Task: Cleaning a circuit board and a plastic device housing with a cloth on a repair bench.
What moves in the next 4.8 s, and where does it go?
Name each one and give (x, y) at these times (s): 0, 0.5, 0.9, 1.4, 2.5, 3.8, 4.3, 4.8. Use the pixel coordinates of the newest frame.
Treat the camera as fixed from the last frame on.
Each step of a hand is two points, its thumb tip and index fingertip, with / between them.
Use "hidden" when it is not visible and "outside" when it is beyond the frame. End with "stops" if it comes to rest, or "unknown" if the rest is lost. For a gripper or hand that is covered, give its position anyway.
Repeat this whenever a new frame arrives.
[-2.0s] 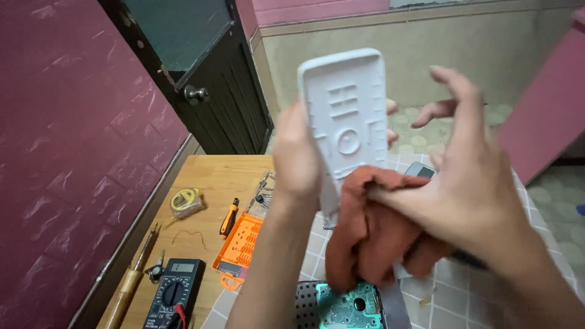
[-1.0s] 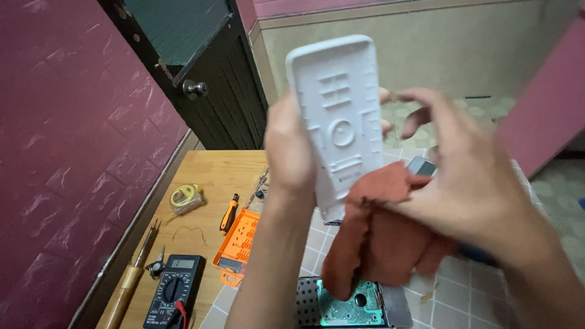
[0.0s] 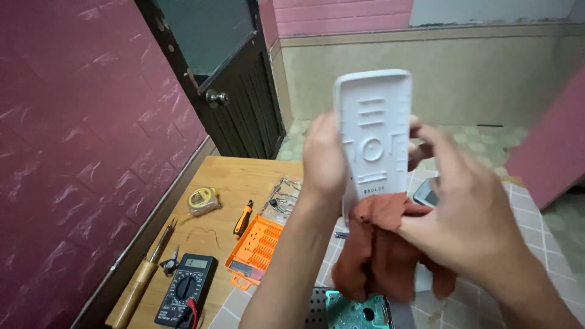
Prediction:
white plastic housing cover: (373, 149) (378, 150) (385, 155) (391, 156) (389, 156) (387, 155) (389, 159) (396, 164)
rust-red cloth: (386, 249) (393, 239) (399, 237) (391, 239) (401, 236) (410, 231) stops
left hand: (348, 107)/(393, 107) (351, 108)/(397, 110) (358, 103)/(407, 110) (355, 101)/(400, 111) (365, 105)/(400, 108) (364, 99)/(399, 116) (364, 101)/(396, 123) (370, 103)/(406, 118)
right hand: (383, 203)/(416, 123) (391, 195)/(435, 111) (398, 193)/(440, 110) (397, 189)/(440, 111) (384, 197)/(419, 121) (408, 191)/(426, 124) (403, 195)/(423, 123) (400, 197)/(417, 128)

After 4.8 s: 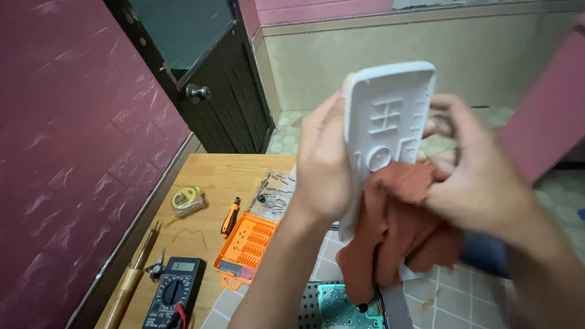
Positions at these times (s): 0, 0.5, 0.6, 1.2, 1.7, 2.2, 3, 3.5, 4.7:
white plastic housing cover: (381, 154) (395, 152) (377, 152) (382, 153) (385, 158) (403, 161) (396, 162) (383, 168) (393, 169)
rust-red cloth: (398, 227) (389, 227) (404, 224) (403, 220) (407, 220) (405, 225) (413, 220) stops
left hand: (350, 88)/(389, 103) (360, 87)/(394, 108) (356, 90)/(387, 112) (357, 93)/(396, 99) (366, 91)/(401, 117) (379, 94)/(417, 114) (385, 103)/(425, 108) (378, 98)/(422, 107) (387, 100)/(424, 113)
right hand: (388, 188)/(403, 113) (386, 177)/(409, 102) (392, 176)/(415, 104) (391, 175)/(414, 109) (390, 165)/(413, 123) (388, 173)/(407, 142) (401, 157)/(424, 128) (403, 158)/(413, 126) (395, 158)/(412, 138)

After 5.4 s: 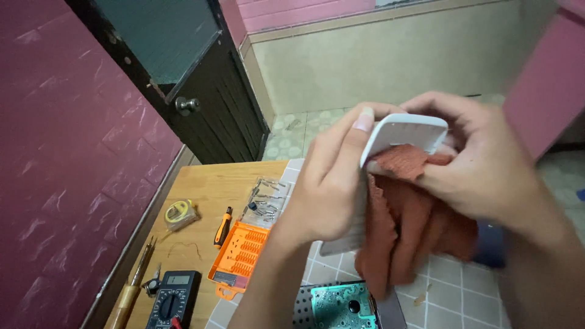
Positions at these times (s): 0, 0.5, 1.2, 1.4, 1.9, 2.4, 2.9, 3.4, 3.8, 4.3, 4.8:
white plastic housing cover: (370, 181) (374, 181) (366, 183) (366, 185) (355, 181) (367, 189) (363, 192) (357, 193) (361, 191) (377, 207) (365, 201)
rust-red cloth: (407, 218) (406, 218) (407, 214) (411, 217) (412, 213) (404, 216) (410, 218) (407, 220) (408, 220) (427, 226) (419, 220)
left hand: (362, 112)/(404, 122) (367, 113)/(411, 121) (367, 120)/(405, 117) (365, 120)/(406, 120) (345, 113)/(386, 118) (365, 127)/(402, 128) (366, 132)/(403, 134) (365, 131)/(405, 134) (369, 128)/(409, 137) (390, 138)/(379, 192) (383, 136)/(352, 189)
right hand: (380, 161)/(391, 129) (382, 160)/(390, 134) (381, 159)/(392, 128) (387, 161)/(401, 118) (391, 147)/(404, 108) (383, 149)/(398, 111) (391, 147)/(402, 121) (391, 152)/(402, 125) (395, 152)/(410, 137) (432, 135)/(457, 145) (415, 140)/(432, 167)

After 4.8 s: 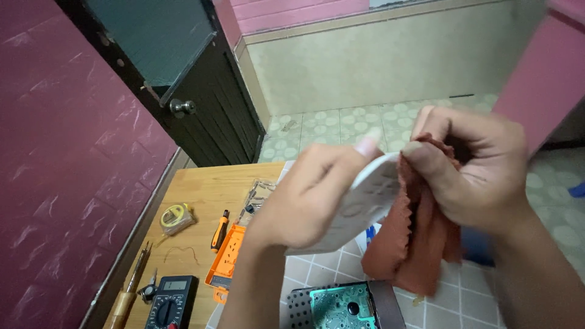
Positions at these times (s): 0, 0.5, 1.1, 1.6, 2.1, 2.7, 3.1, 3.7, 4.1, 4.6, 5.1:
white plastic housing cover: (361, 206) (371, 210) (369, 196) (394, 177) (391, 170) (398, 178) (372, 167) (400, 178) (403, 158) (417, 187) (395, 186)
rust-red cloth: (416, 224) (414, 223) (409, 218) (418, 224) (395, 236) (396, 241) (408, 248) (441, 245) (472, 218) (520, 203) (468, 210)
left hand: (378, 142)/(348, 194) (389, 145)/(354, 197) (373, 133)/(354, 184) (357, 118)/(344, 177) (371, 124)/(363, 174) (367, 124)/(370, 181) (348, 107)/(358, 170) (369, 117)/(365, 182) (320, 137)/(352, 149) (415, 192)/(405, 145) (387, 168)/(380, 166)
right hand: (410, 144)/(428, 171) (407, 142)/(449, 174) (397, 143)/(444, 154) (461, 118)/(442, 123) (431, 127)/(428, 123) (438, 143)/(441, 90) (457, 142)/(439, 107) (508, 120)/(462, 97) outside/(555, 90) outside/(528, 75) (567, 83)/(489, 88)

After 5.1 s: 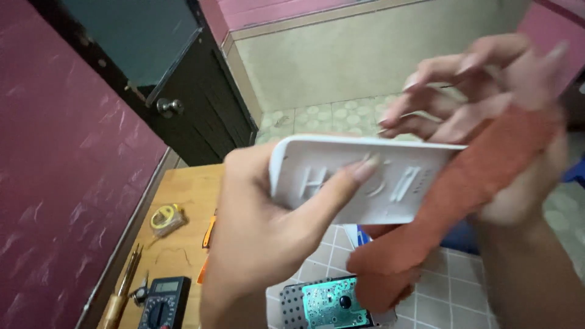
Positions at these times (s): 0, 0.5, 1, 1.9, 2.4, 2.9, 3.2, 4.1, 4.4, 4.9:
white plastic housing cover: (373, 180) (395, 133) (466, 137) (435, 148) (422, 154) (427, 165) (428, 155) (387, 145) (380, 164) (371, 164)
rust-red cloth: (448, 201) (445, 205) (449, 201) (453, 203) (443, 213) (459, 199) (470, 179) (427, 177) (423, 174) (405, 184)
left hand: (364, 162)/(359, 160) (366, 132)/(360, 145) (417, 155)/(412, 156) (413, 174)/(399, 198) (411, 176)/(396, 198) (409, 171)/(397, 171) (458, 183)/(413, 79) (420, 186)/(429, 181) (373, 126)/(410, 111) (332, 96)/(417, 90)
right hand: (541, 70)/(466, 77) (557, 59)/(476, 65) outside/(579, 38) (533, 68)/(469, 37) (517, 74)/(443, 62) (542, 49)/(486, 44) (549, 61)/(497, 59) (424, 138)/(438, 74) (436, 83)/(451, 74) (420, 78)/(455, 108)

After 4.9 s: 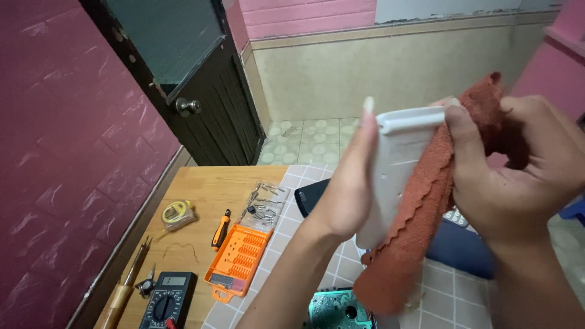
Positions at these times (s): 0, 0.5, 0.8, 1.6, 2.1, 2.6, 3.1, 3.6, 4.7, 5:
white plastic housing cover: (398, 174) (416, 169) (416, 166) (418, 162) (419, 160) (407, 141) (388, 162) (407, 138) (370, 156) (366, 160)
rust-red cloth: (425, 196) (420, 202) (423, 203) (425, 195) (423, 200) (391, 223) (400, 212) (386, 229) stops
left hand: (370, 108)/(444, 111) (417, 128)/(403, 188) (410, 128)/(402, 183) (413, 145)/(400, 194) (404, 137)/(398, 196) (362, 114)/(386, 179) (355, 117)/(386, 176) (354, 118)/(392, 174) (327, 113)/(395, 151) (322, 113)/(399, 144)
right hand: (447, 101)/(478, 130) (440, 108)/(454, 125) (439, 106)/(458, 128) (438, 119)/(453, 136) (446, 119)/(469, 140) (404, 136)/(412, 156) (413, 121)/(429, 150) (402, 143)/(402, 154) (410, 153)/(395, 153) (408, 152)/(404, 157)

